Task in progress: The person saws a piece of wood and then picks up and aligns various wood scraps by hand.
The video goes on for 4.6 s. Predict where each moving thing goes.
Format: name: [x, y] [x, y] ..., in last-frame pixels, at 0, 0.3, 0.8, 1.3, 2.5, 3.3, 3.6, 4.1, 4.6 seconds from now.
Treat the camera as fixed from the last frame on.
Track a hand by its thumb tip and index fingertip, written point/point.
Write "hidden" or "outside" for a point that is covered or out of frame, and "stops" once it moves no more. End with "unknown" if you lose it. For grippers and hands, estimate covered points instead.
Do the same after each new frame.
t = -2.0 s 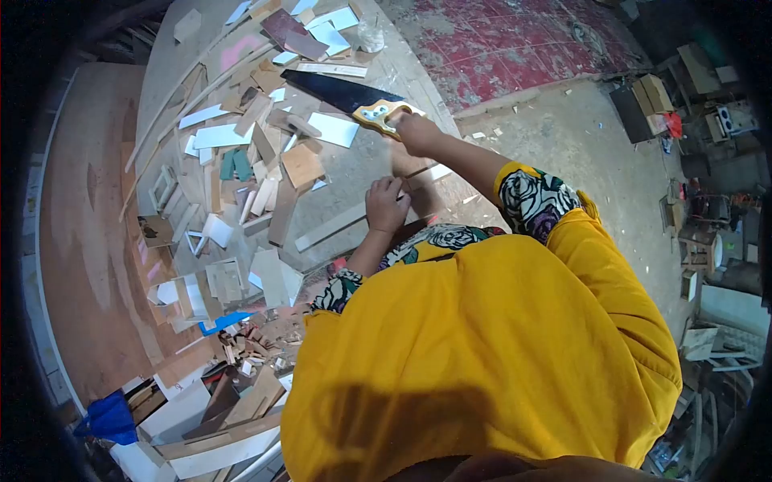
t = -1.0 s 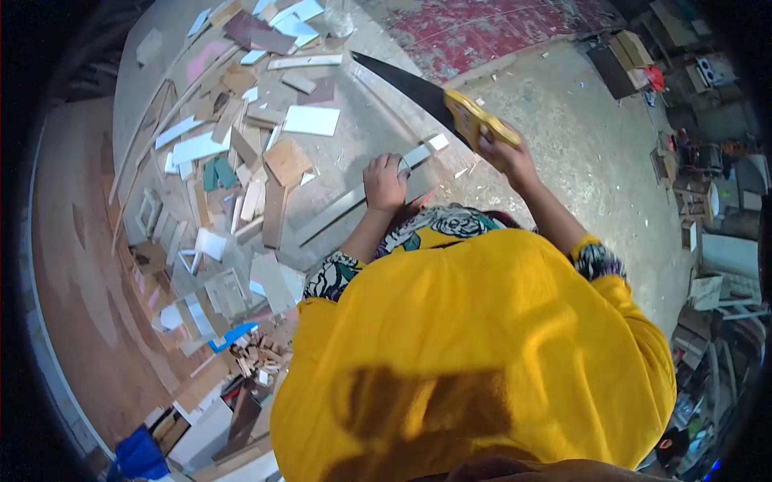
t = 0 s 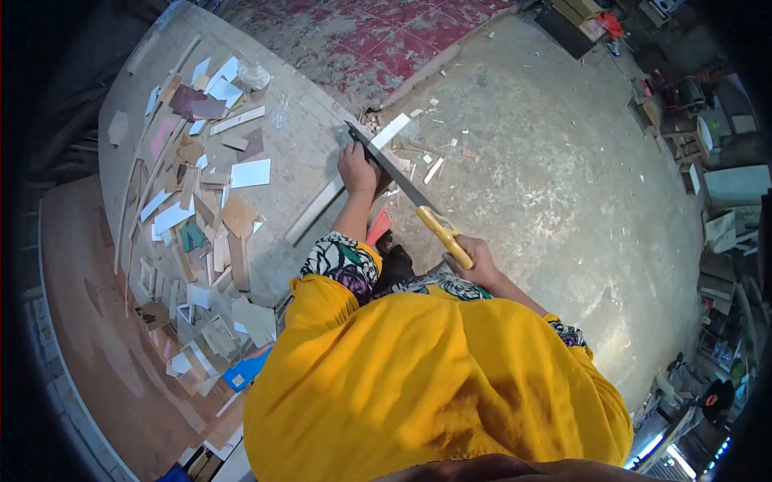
hand saw with yellow handle: [414, 196] [417, 196] [413, 193] [410, 196] [412, 208] [425, 180] [429, 182] [406, 162] [396, 149]
long pale wooden strip: [337, 187] [339, 186] [339, 179] [339, 181] [330, 205] [340, 175] stops
left hand: [371, 157]/[365, 148] [369, 155]/[364, 147] [369, 157]/[363, 148] [364, 155]/[362, 148] [359, 176]/[353, 167] [378, 148]/[370, 137] stops
right hand: [445, 256]/[455, 254] [449, 256]/[463, 253] [446, 255]/[449, 252] [440, 258]/[447, 256] [450, 263]/[458, 259] [466, 236]/[469, 214] [466, 233]/[467, 210] [446, 205]/[440, 177] [435, 188]/[430, 163]

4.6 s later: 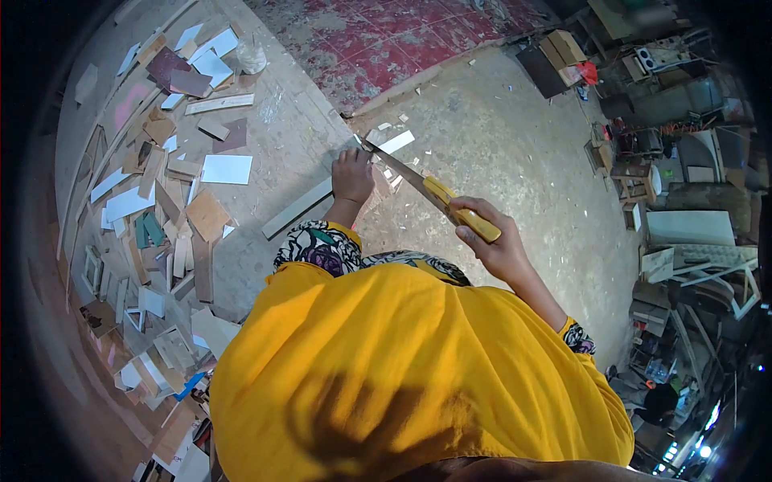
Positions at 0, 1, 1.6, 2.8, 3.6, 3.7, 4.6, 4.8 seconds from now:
hand saw with yellow handle: [425, 186] [436, 198] [428, 191] [429, 171] [405, 171] [407, 173] [422, 181] [424, 169]
right hand: [457, 231]/[455, 207] [468, 246]/[466, 231] [460, 236]/[458, 222] [471, 208]/[466, 195] [437, 220]/[435, 207] [442, 223]/[441, 209] [462, 231]/[459, 216] [463, 211]/[459, 195]

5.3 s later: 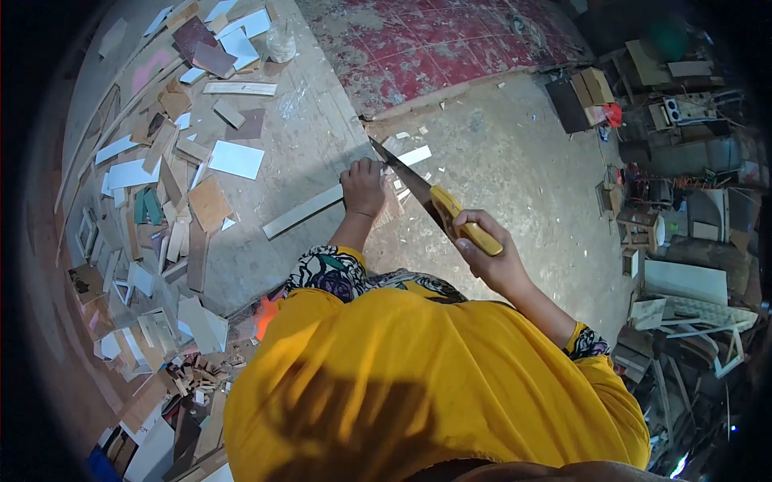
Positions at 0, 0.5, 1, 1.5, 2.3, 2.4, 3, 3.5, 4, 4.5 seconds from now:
hand saw with yellow handle: [431, 198] [404, 164] [405, 186] [431, 210] [408, 174] [418, 183] [411, 167] [419, 194] [406, 189] [467, 224]
long pale wooden strip: [338, 193] [338, 194] [338, 193] [336, 191] [335, 192] [333, 192] [332, 191] [371, 181] stops
short pale wooden block: hidden hidden hidden hidden hidden hidden hidden [410, 157] [413, 161] [405, 120]
left hand: [385, 179]/[380, 167] [386, 179]/[381, 168] [383, 179]/[381, 167] [381, 175]/[377, 164] [382, 176]/[377, 165] [380, 175]/[376, 163] [382, 173]/[377, 161] [407, 134]/[402, 127] [411, 166]/[415, 157] [403, 119]/[412, 114]
right hand: [458, 246]/[458, 228] [419, 188]/[419, 176] [422, 244]/[425, 231] [461, 274]/[462, 258] [426, 220]/[429, 205] [442, 233]/[443, 215] [433, 204]/[431, 190] [434, 227]/[434, 210] [407, 196]/[407, 182] [474, 256]/[477, 240]

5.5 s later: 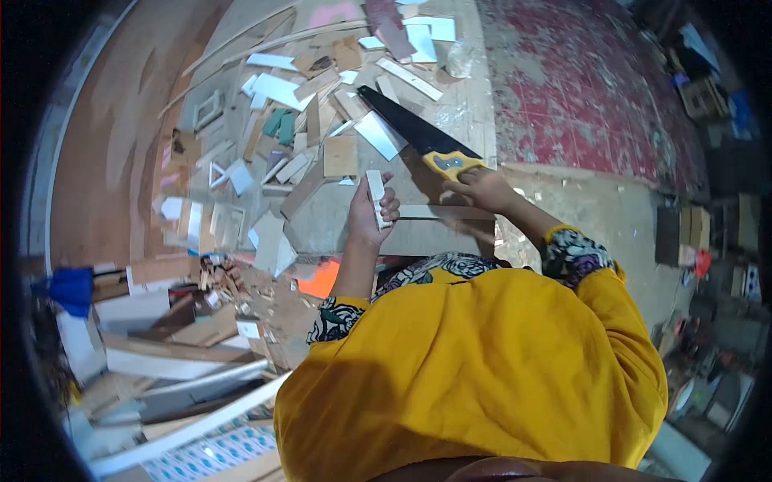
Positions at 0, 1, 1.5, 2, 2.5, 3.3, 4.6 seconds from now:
hand saw with yellow handle: [425, 139] [409, 115] stops
long pale wooden strip: [434, 212] [387, 190] [306, 172] [295, 163] [289, 155] [298, 204] [312, 184]
short pale wooden block: [379, 199] [313, 109] [300, 105] [316, 105] [295, 106] [367, 183] [377, 139]
left hand: [364, 175]/[390, 175] [310, 105]/[304, 99] [303, 169]/[292, 146] [296, 170]/[301, 168] [280, 157]/[297, 160] [291, 191]/[310, 188] [300, 173]/[318, 167]
right hand: [465, 197]/[447, 184] [432, 203]/[430, 196] [337, 154]/[325, 148] [316, 120]/[329, 113] [293, 116]/[297, 108] [367, 182]/[369, 177] [371, 138]/[370, 133]

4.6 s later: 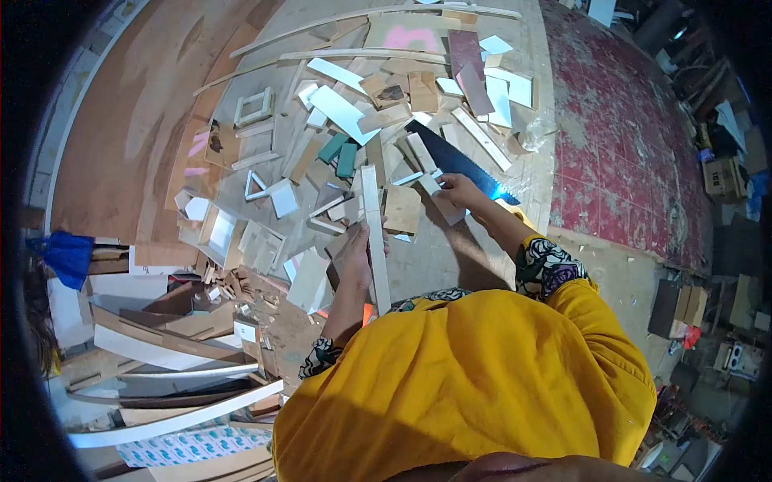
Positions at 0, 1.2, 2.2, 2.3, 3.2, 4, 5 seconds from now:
long pale wooden strip: [375, 239] [374, 211] [355, 205] [358, 206] [463, 227] [505, 323] [488, 377]
long white laminated panel: [344, 114] [341, 112] [406, 102] [423, 103] [533, 228] [560, 330] [559, 429]
left hand: [365, 225]/[383, 220] [365, 201]/[384, 198] [344, 197]/[365, 192] [345, 196]/[367, 191] [455, 207]/[477, 203] [521, 277]/[540, 275] [497, 370]/[508, 354]
right hand: [435, 195]/[432, 187] [381, 134]/[369, 114] [434, 117]/[418, 120] [455, 122]/[433, 121] [496, 280]/[531, 229] [539, 317]/[547, 301] [567, 371]/[569, 359]

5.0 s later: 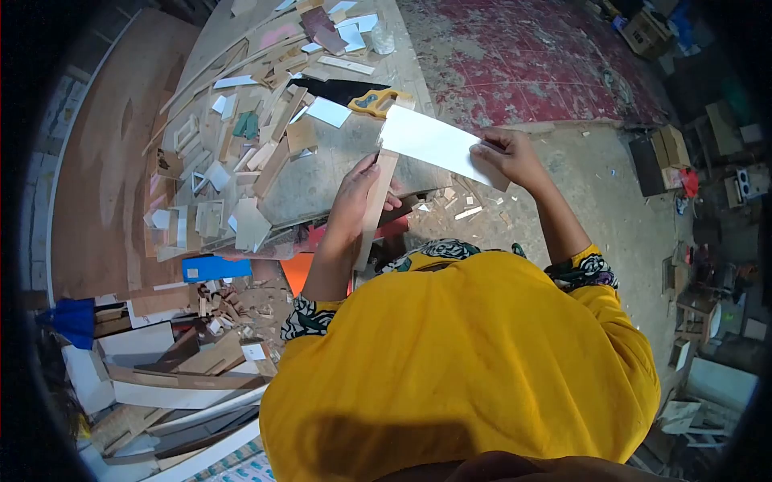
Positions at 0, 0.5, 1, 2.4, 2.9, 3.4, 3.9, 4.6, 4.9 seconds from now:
long pale wooden strip: [381, 187] [340, 189] [299, 210] [229, 262] [231, 263] [235, 214] [265, 149] [330, 122] [345, 116]
long white laminated panel: [444, 147] [404, 150] [354, 152] [356, 175] [334, 120] [311, 93] stops
short wide white panel: [328, 112] [328, 112] [328, 112] [328, 112] [320, 116] [313, 120] [313, 105] [374, 79] [389, 75]
left hand: [375, 165]/[391, 158] [342, 161]/[352, 171] [304, 175]/[314, 184] [209, 239]/[221, 240] [215, 242]/[224, 238] [230, 200]/[237, 196] [264, 132]/[275, 124] [333, 95]/[347, 88] [349, 90]/[362, 83]
right hand: [477, 151]/[475, 145] [432, 149]/[431, 139] [376, 146]/[376, 136] [377, 196]/[379, 164] [350, 149]/[355, 116] [305, 139]/[303, 126] [306, 98]/[313, 96] [377, 66]/[379, 65] [394, 64]/[394, 63]

